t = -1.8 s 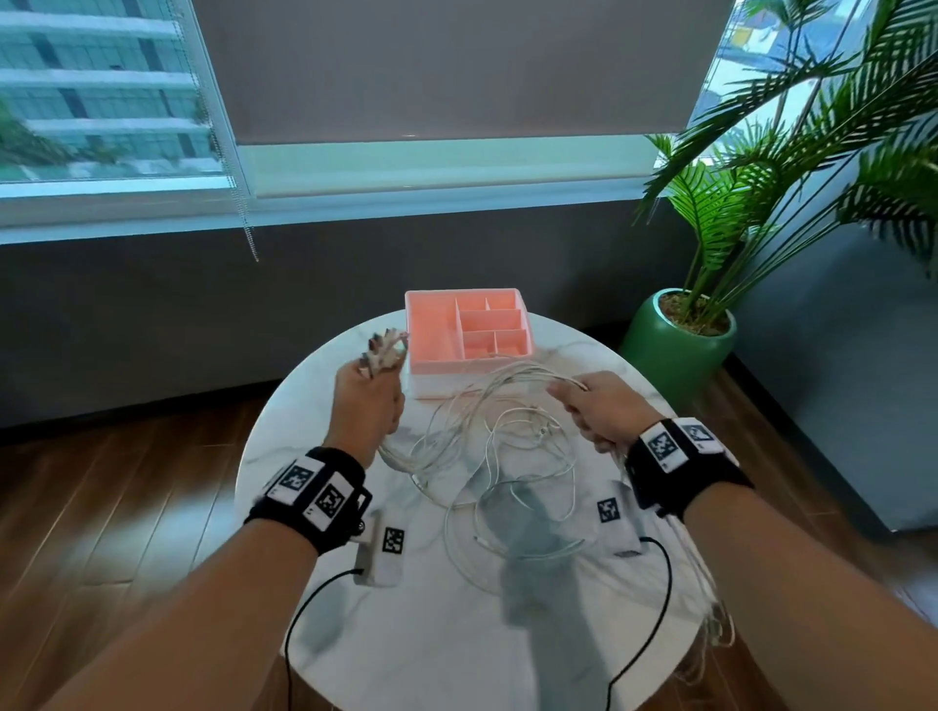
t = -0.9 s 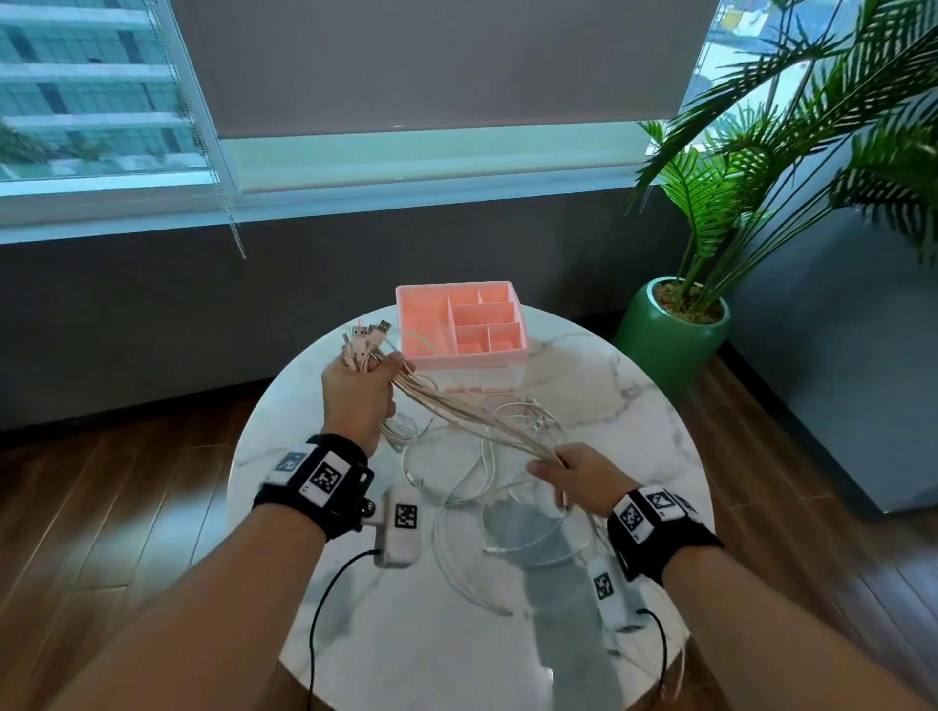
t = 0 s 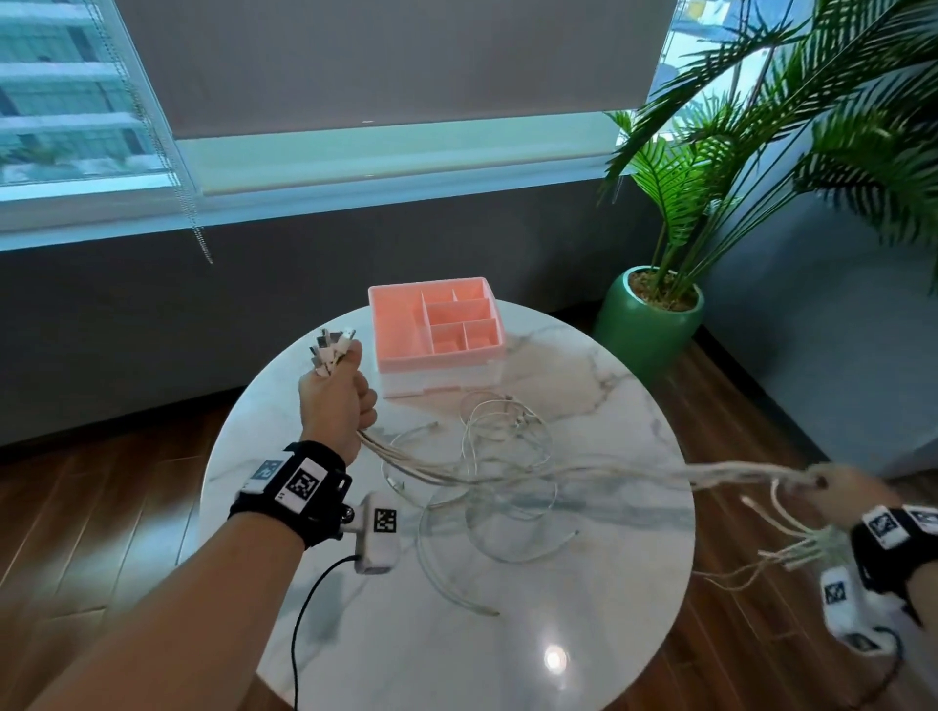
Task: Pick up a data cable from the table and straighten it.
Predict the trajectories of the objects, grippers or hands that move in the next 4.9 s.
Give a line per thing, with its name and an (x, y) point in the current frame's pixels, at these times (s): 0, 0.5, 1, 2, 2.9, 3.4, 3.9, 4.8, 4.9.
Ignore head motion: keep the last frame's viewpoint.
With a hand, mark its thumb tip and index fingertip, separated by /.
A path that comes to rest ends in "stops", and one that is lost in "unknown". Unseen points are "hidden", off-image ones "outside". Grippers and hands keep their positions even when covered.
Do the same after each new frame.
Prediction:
bundle of white data cables: (564, 472) (529, 474) (495, 470) (493, 485) (449, 492) (485, 482) (464, 486) (460, 467) (469, 476)
white data cable: (506, 422) (506, 422) (506, 422) (506, 422) (498, 411) (462, 368) (452, 390) (465, 437) (495, 443)
left hand: (354, 347)/(345, 369) (363, 351)/(351, 378) (361, 339)/(359, 363) (359, 390)/(344, 409) (361, 394)/(346, 416) (372, 376)/(355, 400) (371, 370)/(369, 408) (340, 373)/(339, 398) (335, 369)/(330, 395)
right hand: (783, 484)/(799, 501) (687, 524)/(702, 509) (433, 470)/(456, 483) (564, 496)/(589, 492) (489, 438)/(486, 442) (477, 272)/(486, 260) (444, 315)/(458, 321) (502, 443)/(504, 452) (537, 431)/(536, 437)

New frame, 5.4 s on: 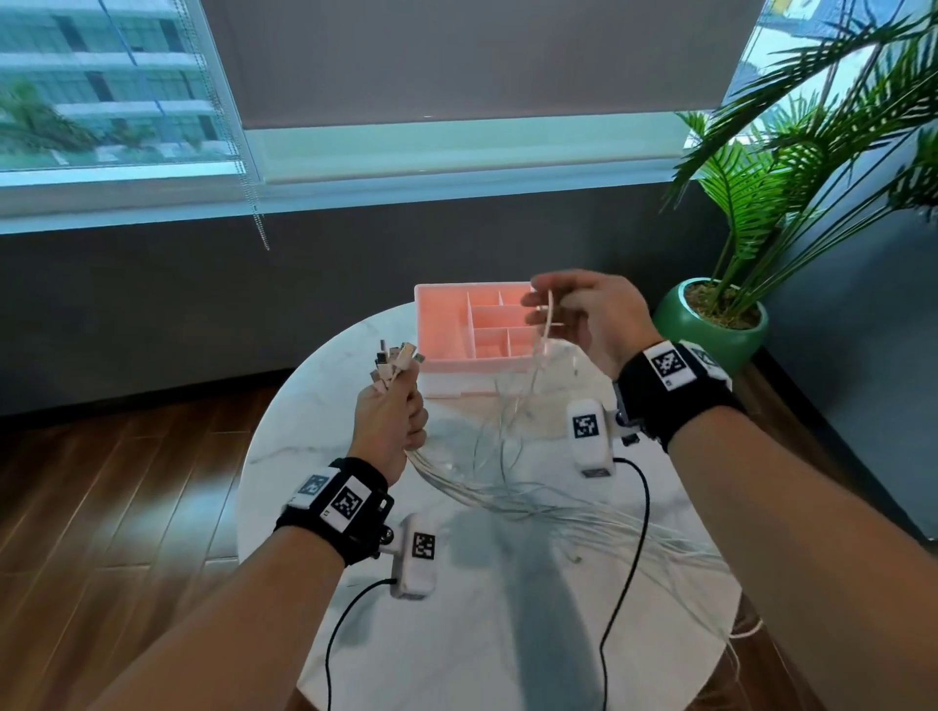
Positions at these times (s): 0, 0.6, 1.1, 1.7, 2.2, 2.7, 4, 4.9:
bundle of white data cables: (535, 507) (492, 502) (481, 503) (490, 506) (477, 508) (514, 511) (530, 519) (499, 438)
white data cable: (528, 384) (446, 410) (460, 387) (475, 408) (460, 417) (455, 283) (652, 479) hidden
left hand: (414, 362)/(406, 394) (432, 397)/(409, 398) (431, 407)/(408, 401) (435, 392)/(407, 393) (401, 395)/(375, 400) (402, 392)/(383, 403) (374, 370)/(362, 392) (357, 356)/(348, 385)
right hand: (566, 307)/(538, 298) (455, 441)/(458, 430) (507, 390)/(495, 385) (513, 408)/(502, 377) (512, 427)/(510, 440) (497, 284)/(499, 298) unknown

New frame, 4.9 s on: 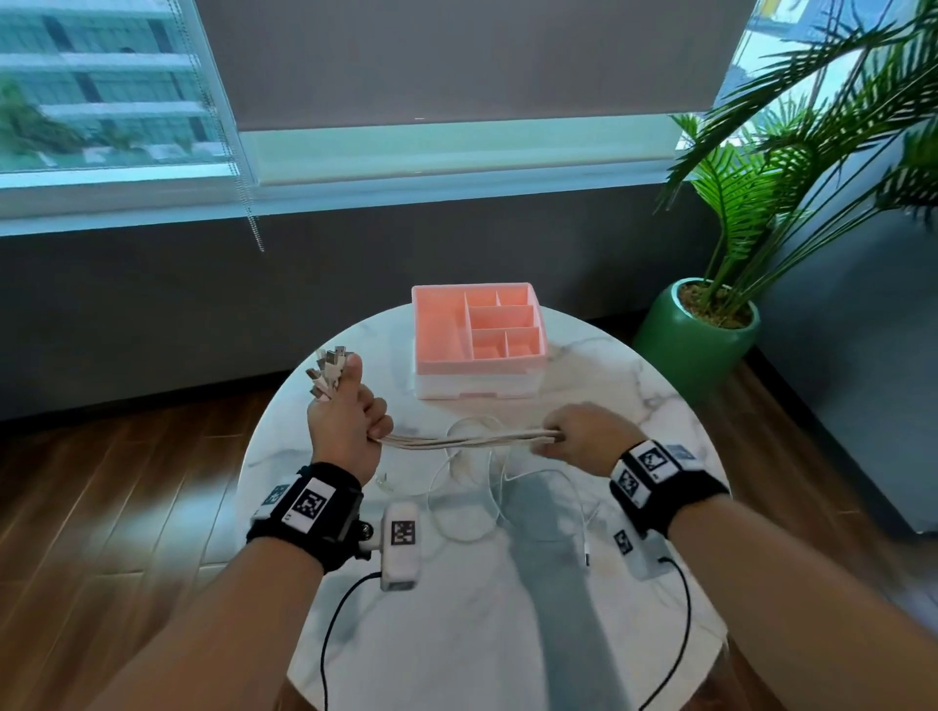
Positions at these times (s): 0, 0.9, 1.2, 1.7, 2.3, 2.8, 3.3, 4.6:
bundle of white data cables: (498, 438) (558, 475) (535, 509) (568, 502) (568, 529) (575, 532) (582, 526) (541, 539)
left hand: (356, 358)/(348, 387) (396, 384)/(389, 407) (395, 397)/(381, 411) (433, 394)/(423, 413) (410, 424)/(396, 405) (407, 390)/(392, 411) (443, 429)/(446, 439) (420, 420)/(403, 430)
right hand: (529, 446)/(561, 453) (682, 485)/(720, 512) (645, 545)/(679, 566) (431, 507)/(444, 470) (414, 513)/(439, 529) (426, 513)/(456, 531) (433, 484)/(452, 498) (614, 579)/(640, 567)

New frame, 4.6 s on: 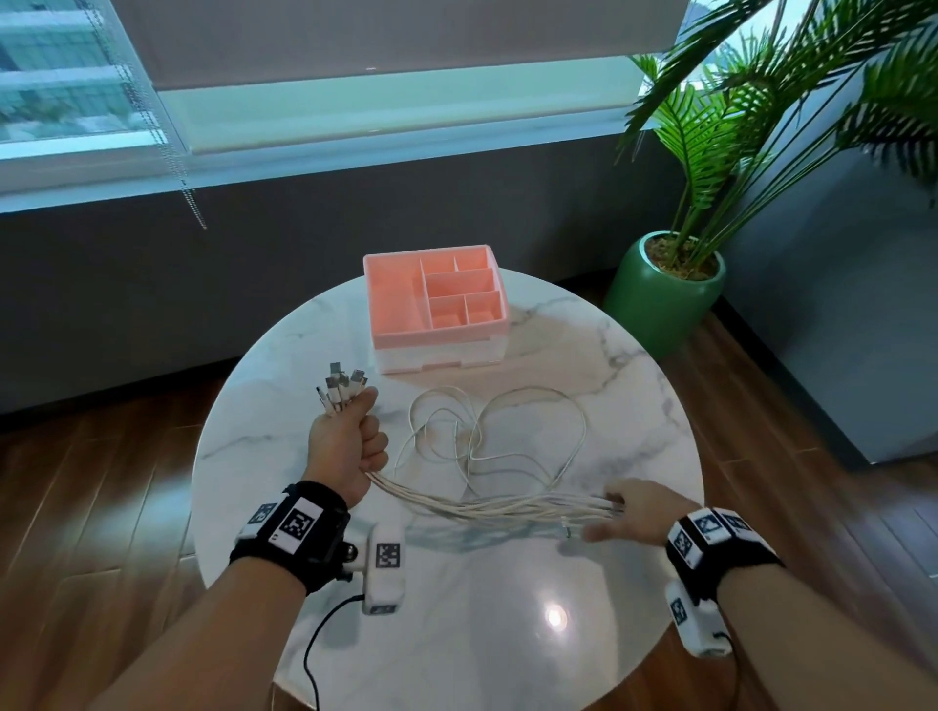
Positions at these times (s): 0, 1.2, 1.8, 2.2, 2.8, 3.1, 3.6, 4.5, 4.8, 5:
bundle of white data cables: (506, 507) (462, 508) (469, 509) (466, 512) (468, 515) (438, 510) (443, 502) (479, 504) (489, 507) (492, 511)
white data cable: (447, 432) (402, 426) (423, 436) (423, 445) (422, 419) (409, 460) (418, 435) (483, 424) (474, 376) (494, 295)
left hand: (374, 397)/(355, 409) (371, 376)/(370, 408) (371, 364)/(380, 392) (389, 387)/(378, 399) (405, 395)/(402, 419) (406, 409)/(410, 425) (375, 377)/(385, 403) (312, 369)/(323, 399) (325, 366)/(331, 399) (336, 365)/(341, 398)
right hand: (581, 539)/(606, 524) (415, 426)/(389, 399) (437, 435)/(424, 438) (428, 456)/(418, 459) (416, 419)/(411, 420) (398, 371)/(377, 349) (374, 426)/(377, 409) (546, 411)/(547, 418) (551, 313)/(546, 313) (522, 234)/(501, 217)

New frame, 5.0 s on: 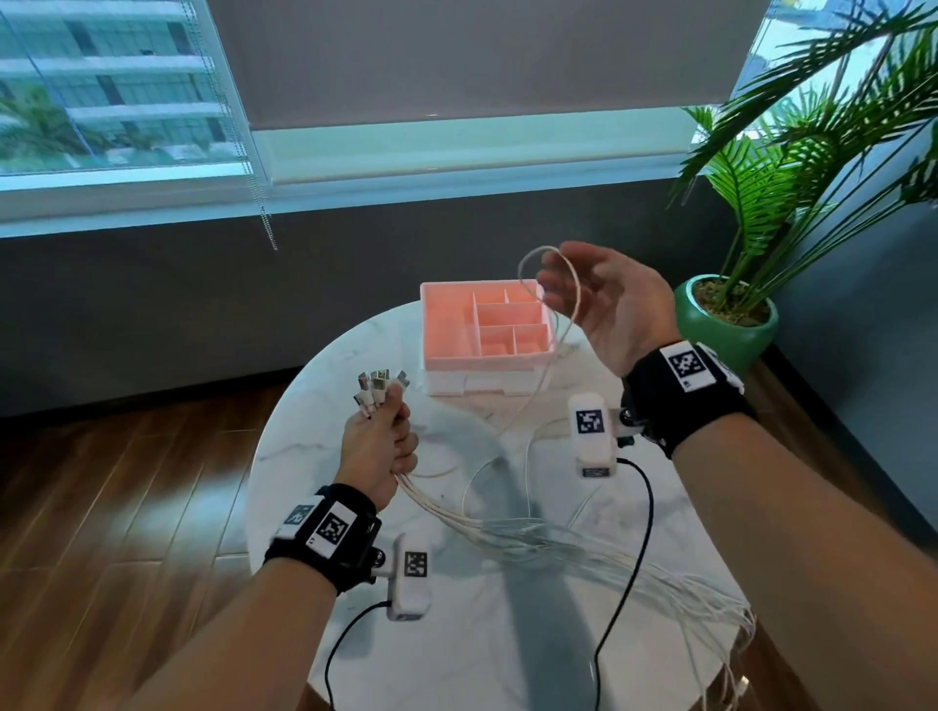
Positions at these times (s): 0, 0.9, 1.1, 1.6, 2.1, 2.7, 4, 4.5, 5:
bundle of white data cables: (535, 538) (528, 558) (536, 554) (547, 537) (519, 526) (522, 505) (523, 536) (459, 545) (471, 548)
white data cable: (564, 330) (529, 348) (609, 340) (598, 550) hidden hidden hidden hidden hidden
white data cable: (542, 437) (542, 437) (542, 437) (542, 437) (542, 437) (542, 437) (542, 437) (540, 422) (545, 406)
left hand: (397, 383)/(399, 415) (450, 432)/(453, 447) (433, 424)/(434, 434) (414, 385)/(421, 409) (430, 373)/(436, 401) (375, 377)/(387, 404) (373, 423)/(363, 452) (378, 427)/(362, 457) (393, 421)/(385, 447)
right hand: (582, 274)/(564, 258) (561, 297)/(557, 290) (651, 306)/(657, 291) (814, 544)/(845, 545) (485, 475)/(490, 435) (585, 537)/(622, 560) (632, 570)/(666, 553) (479, 495)/(463, 479) (503, 446)/(502, 424)

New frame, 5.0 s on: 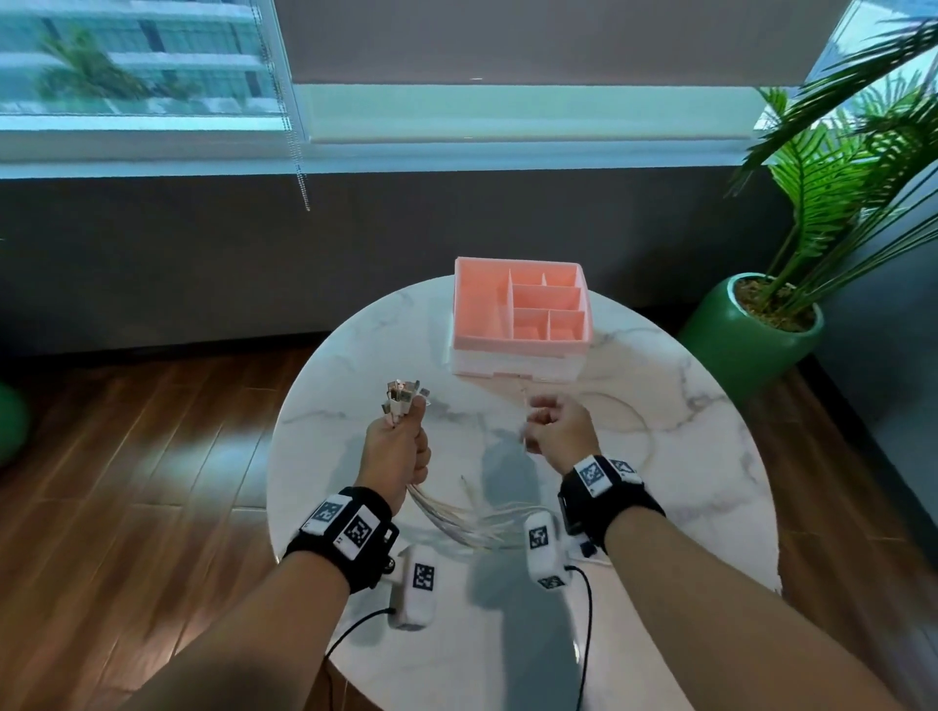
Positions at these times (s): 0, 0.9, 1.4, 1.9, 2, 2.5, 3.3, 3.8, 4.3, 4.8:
bundle of white data cables: (491, 535) (490, 509) (545, 529) (532, 513) (522, 504) (544, 514) (572, 530) (511, 496) (532, 454) (555, 465)
white data cable: (613, 406) (596, 435) (594, 459) (526, 434) (527, 418) (552, 410) (631, 439) (662, 475) hidden hidden
left hand: (421, 399)/(412, 425) (402, 393)/(405, 411) (388, 387)/(383, 408) (478, 364)/(474, 388) (478, 372)/(472, 391) (411, 367)/(408, 370) (415, 357)/(419, 384) (379, 350)/(384, 376) (375, 326)/(389, 353) (360, 322)/(372, 357)
right hand: (529, 434)/(531, 412) (464, 463)/(475, 478) (684, 451)/(693, 471) (510, 388)/(514, 395) (480, 408)/(486, 411) (660, 439)/(650, 446) (778, 547)/(783, 545) (427, 478)/(442, 484) (534, 470)/(572, 489) (680, 538)/(720, 566)

